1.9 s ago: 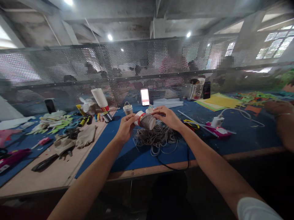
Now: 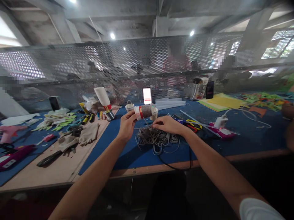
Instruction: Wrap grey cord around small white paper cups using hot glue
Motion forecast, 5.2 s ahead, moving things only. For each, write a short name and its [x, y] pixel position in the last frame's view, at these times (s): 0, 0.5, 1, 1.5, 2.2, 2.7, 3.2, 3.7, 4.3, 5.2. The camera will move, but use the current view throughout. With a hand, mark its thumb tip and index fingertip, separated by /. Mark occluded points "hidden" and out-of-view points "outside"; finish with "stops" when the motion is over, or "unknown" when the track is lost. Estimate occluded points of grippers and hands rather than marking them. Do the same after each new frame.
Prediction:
blue hot glue gun: [177, 119] [177, 119] [177, 119] [177, 119] [181, 120] [177, 109] [166, 109] [166, 116] [162, 119] [163, 119]
left hand: [140, 114]/[140, 110] [140, 114]/[141, 111] [137, 112]/[137, 109] [140, 114]/[139, 109] [143, 115]/[143, 111] [145, 117]/[145, 111] [145, 117]/[144, 112] [147, 118]/[146, 112] stops
right hand: [154, 126]/[153, 128] [156, 117]/[155, 115] [159, 120]/[159, 121] [185, 115]/[187, 118] [180, 120]/[187, 127] [181, 113]/[179, 116] [164, 116]/[163, 117] [162, 121]/[163, 124] [160, 124]/[161, 123] [160, 124]/[162, 121]

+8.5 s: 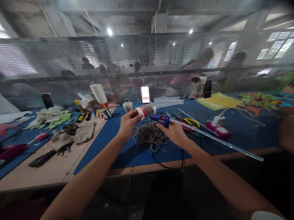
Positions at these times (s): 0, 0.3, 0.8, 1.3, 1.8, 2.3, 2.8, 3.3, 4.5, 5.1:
white paper cup with red band and cord wrapping: [145, 111] [144, 111] [146, 113] [147, 112] [148, 113] [147, 113] [147, 112] [144, 110] [150, 116] [151, 116]
blue hot glue gun: [161, 119] [161, 119] [164, 116] [181, 110] [188, 118] [187, 122] stops
left hand: [144, 115]/[143, 110] [144, 115]/[143, 110] [145, 115]/[144, 111] [144, 115]/[143, 111] [145, 116]/[143, 112] [145, 116]/[144, 113] [144, 115]/[143, 111] [142, 114]/[142, 108] [148, 119]/[148, 114] [148, 120]/[148, 115]
right hand: [157, 124]/[160, 122] [158, 124]/[160, 122] [159, 121]/[160, 122] [176, 111]/[174, 121] [182, 119]/[184, 124] [184, 122]/[193, 130] [155, 125]/[155, 123] [150, 120]/[151, 120] [152, 111]/[152, 110] [153, 110]/[153, 111]

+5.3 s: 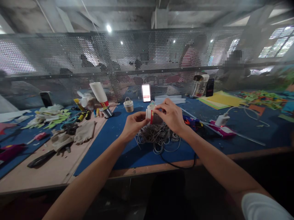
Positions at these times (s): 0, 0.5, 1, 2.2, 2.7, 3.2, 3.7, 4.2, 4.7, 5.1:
white paper cup with red band and cord wrapping: [153, 116] [154, 117] [155, 119] [150, 114] [146, 110] [144, 109] [145, 110] [146, 110] stops
blue hot glue gun: [191, 122] [191, 122] [191, 122] [191, 122] [191, 122] [191, 122] [191, 122] [192, 121] [191, 114] [179, 107]
left hand: [151, 119]/[151, 115] [151, 120]/[152, 116] [151, 121]/[152, 118] [145, 114]/[145, 115] [141, 112]/[142, 112] [140, 111]/[141, 110] [142, 112]/[142, 111] [143, 112]/[143, 111] [143, 113]/[144, 112] [145, 114]/[145, 113]
right hand: [155, 110]/[155, 110] [155, 110]/[156, 111] [158, 107]/[157, 108] [160, 111]/[159, 110] [160, 116]/[159, 117] [186, 117]/[185, 117] [190, 121]/[196, 127] [193, 121]/[198, 130] [194, 119]/[192, 119] [182, 113]/[179, 116]

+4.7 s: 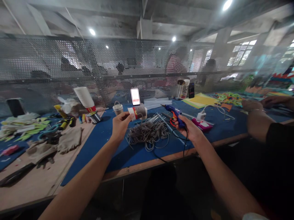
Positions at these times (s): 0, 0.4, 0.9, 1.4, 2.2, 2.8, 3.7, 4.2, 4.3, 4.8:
blue hot glue gun: [174, 112] [162, 106] [154, 107] [154, 111] [153, 113] [153, 114] [152, 114] stops
right hand: [178, 117]/[177, 117] [167, 112]/[166, 115] [152, 114]/[152, 117] [151, 119]/[153, 123] [151, 120]/[153, 122] stops

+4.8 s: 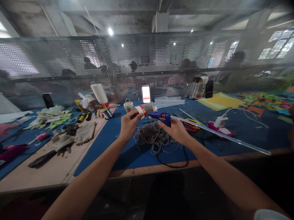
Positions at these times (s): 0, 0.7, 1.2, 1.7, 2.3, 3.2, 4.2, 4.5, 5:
white paper cup with red band and cord wrapping: [144, 111] [144, 111] [145, 113] [147, 113] [148, 114] [146, 112] [149, 114] [150, 115] [151, 116]
blue hot glue gun: [161, 117] [161, 116] [167, 112] [182, 116] [179, 120] [183, 122] hidden hidden hidden
left hand: [143, 113]/[143, 113] [143, 114]/[143, 112] [144, 114]/[145, 113] [145, 114]/[145, 112] [146, 116]/[146, 114] [144, 114]/[144, 112] [147, 117]/[148, 117] [148, 118]/[148, 118] [149, 119]/[149, 120]
right hand: [159, 123]/[161, 124] [160, 122]/[161, 122] [163, 117]/[166, 124] [178, 118]/[181, 128] [177, 120]/[185, 125] [154, 118]/[154, 118] [154, 111]/[153, 110] stops

